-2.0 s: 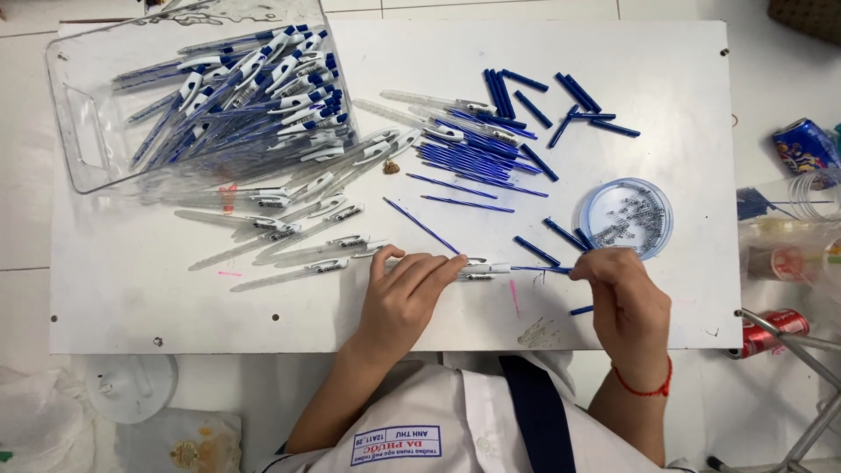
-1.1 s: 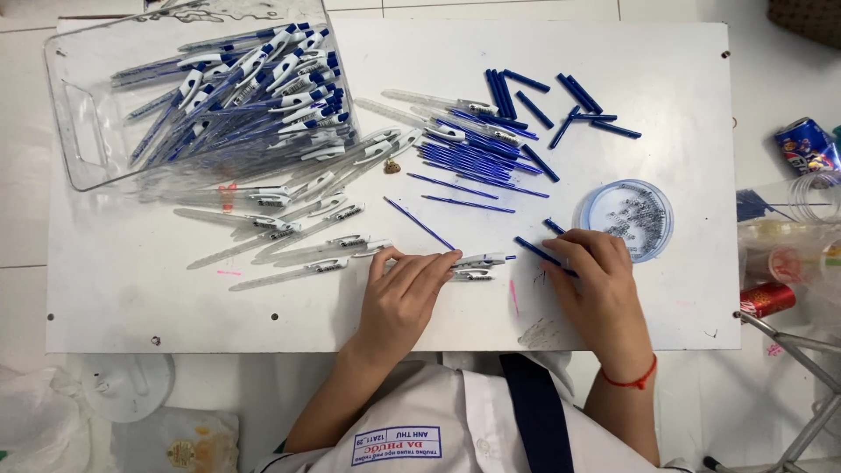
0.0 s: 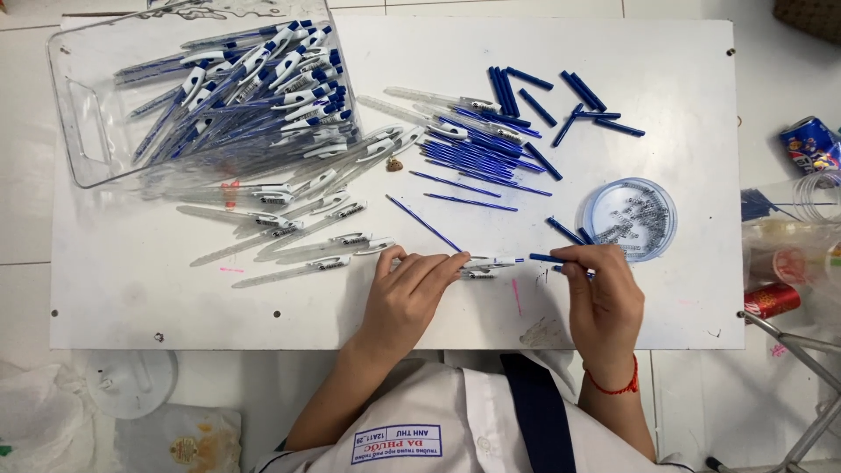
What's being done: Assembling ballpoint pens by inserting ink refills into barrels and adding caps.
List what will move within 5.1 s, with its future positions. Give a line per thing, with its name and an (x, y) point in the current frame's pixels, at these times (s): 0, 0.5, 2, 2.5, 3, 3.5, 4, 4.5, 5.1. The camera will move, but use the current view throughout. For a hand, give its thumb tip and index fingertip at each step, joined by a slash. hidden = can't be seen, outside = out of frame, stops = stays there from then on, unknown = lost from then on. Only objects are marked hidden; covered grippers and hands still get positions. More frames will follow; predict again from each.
clear pen barrel with white clip: (463, 263) (463, 262) (474, 284) (401, 222) hidden hidden hidden hidden hidden
dark blue pen cap tube: (555, 260) (546, 262) (526, 284) (448, 213) hidden hidden hidden hidden hidden
left hand: (459, 271)/(473, 252) (459, 272)/(471, 253) (470, 290)/(483, 274) (385, 234)/(396, 223) (320, 144)/(320, 131) (443, 277)/(445, 260) (452, 277)/(454, 260) (456, 282)/(458, 266) (462, 285)/(470, 268)
right hand: (571, 259)/(556, 252) (562, 261)/(548, 256) (527, 290)/(531, 290) (567, 262)/(574, 229) (568, 262)/(568, 237) (622, 241)/(627, 210) (621, 237)/(623, 223) (603, 239)/(605, 221) (560, 266)/(550, 254)

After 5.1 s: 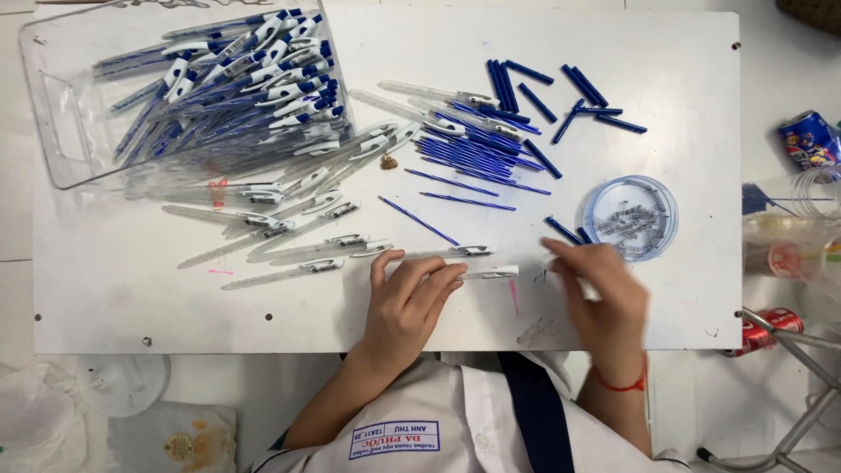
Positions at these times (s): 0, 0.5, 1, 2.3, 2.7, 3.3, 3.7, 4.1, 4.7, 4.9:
clear pen barrel with white clip: (463, 273) (461, 278) (478, 310) (434, 257) (437, 258) (440, 265) (459, 279) (456, 280) (460, 290) (461, 292)
thin blue ink refill: (468, 201) (468, 201) (468, 201) (513, 224) (557, 249) (548, 250) (536, 268) (464, 273) hidden hidden
dark blue pen cap tube: (565, 231) (565, 231) (565, 231) (565, 231) (565, 231) (565, 231) (565, 231) (565, 231) (549, 266) (531, 277)
small metal spring: (547, 264) (517, 281) hidden hidden hidden hidden hidden hidden hidden hidden
left hand: (457, 280)/(466, 262) (455, 283)/(466, 266) (472, 312)/(484, 298) (434, 266)/(439, 248) (435, 268)/(435, 247) (440, 271)/(444, 249) (456, 284)/(463, 262) (453, 276)/(462, 260) stops
right hand: (557, 259)/(547, 247) (524, 284)/(526, 278) (523, 327)/(534, 320) (552, 252)/(557, 242) (626, 258)/(625, 248) (615, 255)/(615, 249) (589, 257)/(585, 246) (581, 244)/(569, 226) (553, 253)/(541, 245) (550, 262)/(537, 254)

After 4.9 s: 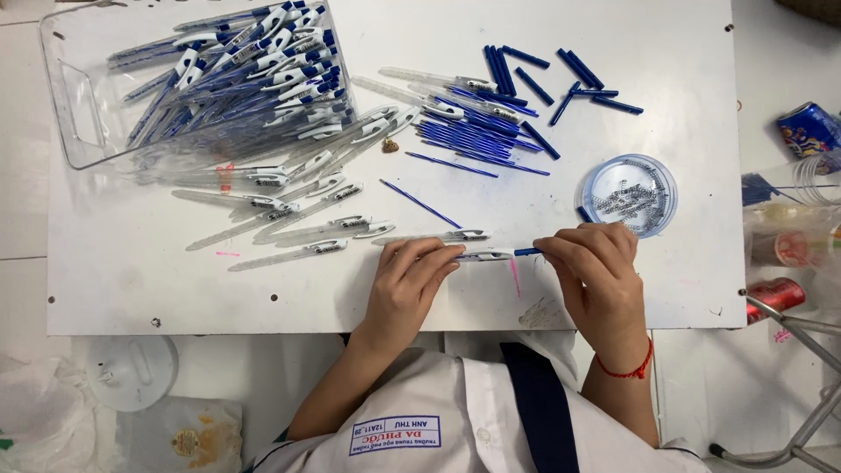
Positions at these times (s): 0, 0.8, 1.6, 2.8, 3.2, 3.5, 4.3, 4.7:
clear pen barrel with white clip: (460, 256) (461, 264) (466, 267) (498, 292) (505, 294) (498, 291) (500, 298) (500, 302)
dark blue pen cap tube: (528, 251) (512, 269) (518, 271) (559, 289) (563, 294) (572, 292) (564, 298) (560, 299)
left hand: (456, 262)/(464, 246) (456, 268)/(469, 254) (458, 264)/(468, 253) (481, 306)/(493, 285) (487, 307)/(496, 284) (480, 303)/(487, 282) (485, 309)/(492, 291) (482, 313)/(489, 296)
right hand: (549, 246)/(536, 238) (530, 270)/(535, 243) (519, 272)/(521, 271) (568, 292)/(580, 274) (573, 302)/(586, 293) (588, 297)/(608, 292) (577, 306)/(587, 292) (569, 303)/(580, 290)

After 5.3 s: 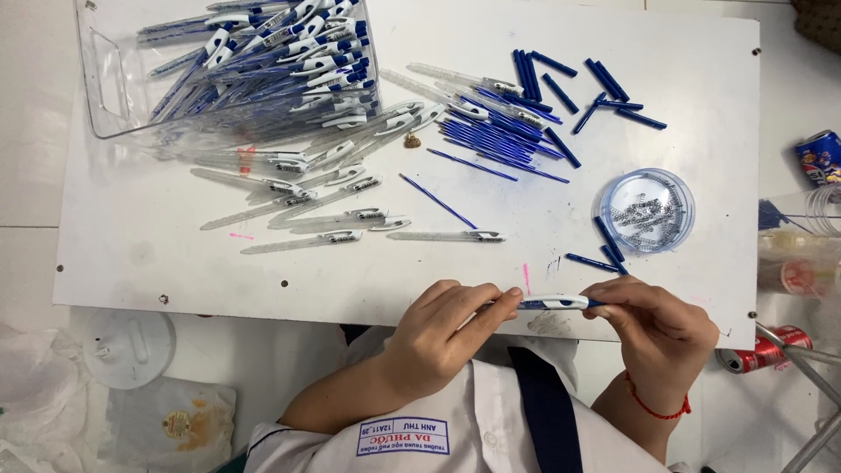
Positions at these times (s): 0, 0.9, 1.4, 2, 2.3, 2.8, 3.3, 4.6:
clear pen barrel with white clip: (527, 304) (525, 305) (526, 306) (519, 310) (522, 311) (528, 321) stops
dark blue pen cap tube: (593, 304) (591, 304) (591, 310) (603, 313) (605, 318) (598, 327) (600, 331) (596, 322)
left hand: (510, 313)/(520, 292) (508, 314)/(516, 294) (506, 318)/(519, 298) (507, 318)/(512, 300) (507, 321)/(515, 300) (513, 329)/(520, 312) (513, 335)/(523, 321) (520, 333)/(526, 317)
right hand: (594, 308)/(605, 292) (591, 311)/(595, 301) (594, 312)/(589, 312) (617, 313)/(619, 309) (614, 322)/(620, 317) (603, 337)/(611, 324) (595, 341)/(606, 336) (593, 328)/(591, 325)

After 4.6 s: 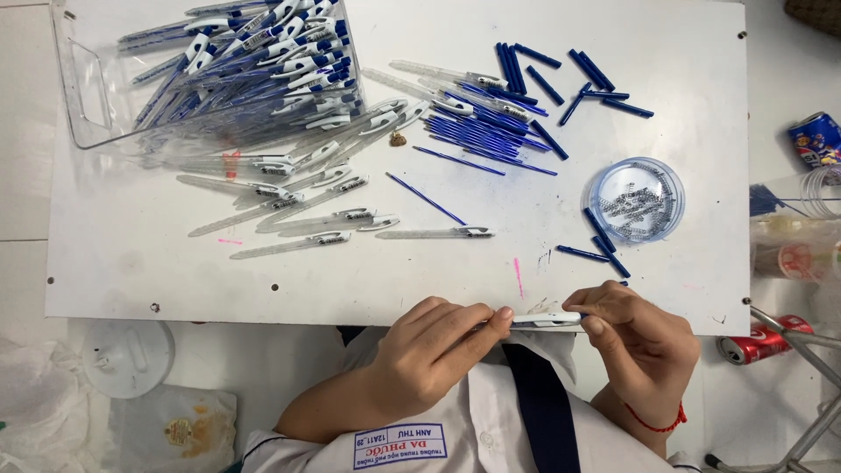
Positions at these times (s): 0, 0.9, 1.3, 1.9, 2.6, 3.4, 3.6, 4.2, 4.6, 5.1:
clear pen barrel with white clip: (520, 321) (514, 295) (323, 106) hidden hidden hidden hidden hidden hidden hidden
clear pen barrel with white clip: (435, 234) (435, 234) (435, 234) (435, 234) (464, 233) (473, 232) (471, 230) (474, 229) (476, 227) (445, 205)
dark blue pen cap tube: (582, 318) (577, 297) hidden hidden hidden hidden hidden hidden hidden hidden
small metal spring: hidden hidden hidden hidden hidden hidden (642, 195) (530, 229) hidden hidden
left hand: (505, 332)/(510, 315) (494, 306)/(502, 289) (321, 126)/(320, 103) (296, 80)/(288, 58) (469, 238)/(476, 221) (486, 236)/(491, 218) (483, 238)/(488, 219) (492, 238)/(493, 219) (493, 235)/(496, 218) (450, 212)/(450, 191)
right hand: (580, 324)/(579, 321) (576, 302)/(576, 280) (588, 261)/(604, 214) (596, 244)/(606, 211) (623, 222)/(633, 198) (644, 202)/(653, 180) (647, 195)/(657, 202) (541, 232)/(535, 226) (533, 244)/(534, 200) (514, 214)/(499, 167)

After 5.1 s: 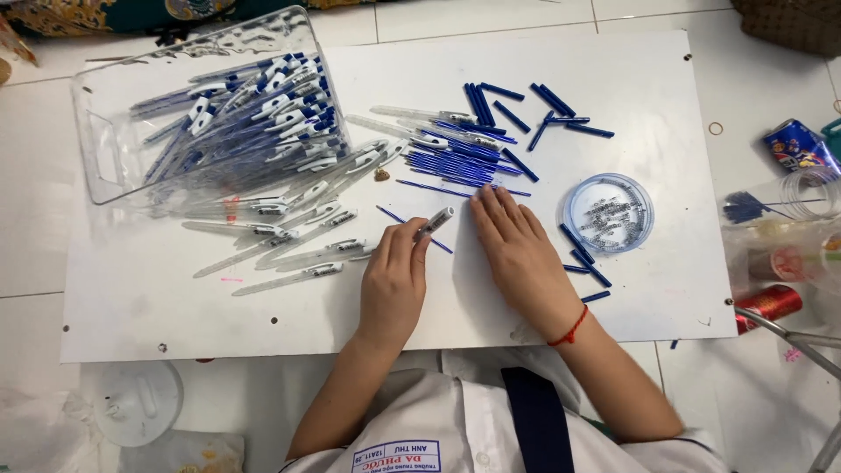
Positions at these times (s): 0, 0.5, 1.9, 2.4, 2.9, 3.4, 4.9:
clear pen barrel with white clip: (423, 231) (410, 228) (442, 245) (448, 250) (445, 248) (458, 257) (465, 269)
thin blue ink refill: (442, 189) (454, 191) (517, 244) (458, 250) (454, 247) hidden hidden
dark blue pen cap tube: (578, 269) (578, 269) (578, 269) (578, 269) (548, 254) (516, 264) (522, 278)
left hand: (428, 237)/(427, 219) (418, 233)/(414, 216) (458, 252)/(463, 231) (464, 254)/(469, 237) (460, 253)/(465, 234) (471, 264)/(478, 245) (478, 269)/(469, 254)
right hand: (488, 237)/(471, 197) (492, 207)/(491, 197) (581, 241)/(565, 243) (534, 255)/(536, 198) (541, 257)/(534, 247) (523, 265)/(512, 258) (535, 275)/(550, 256)

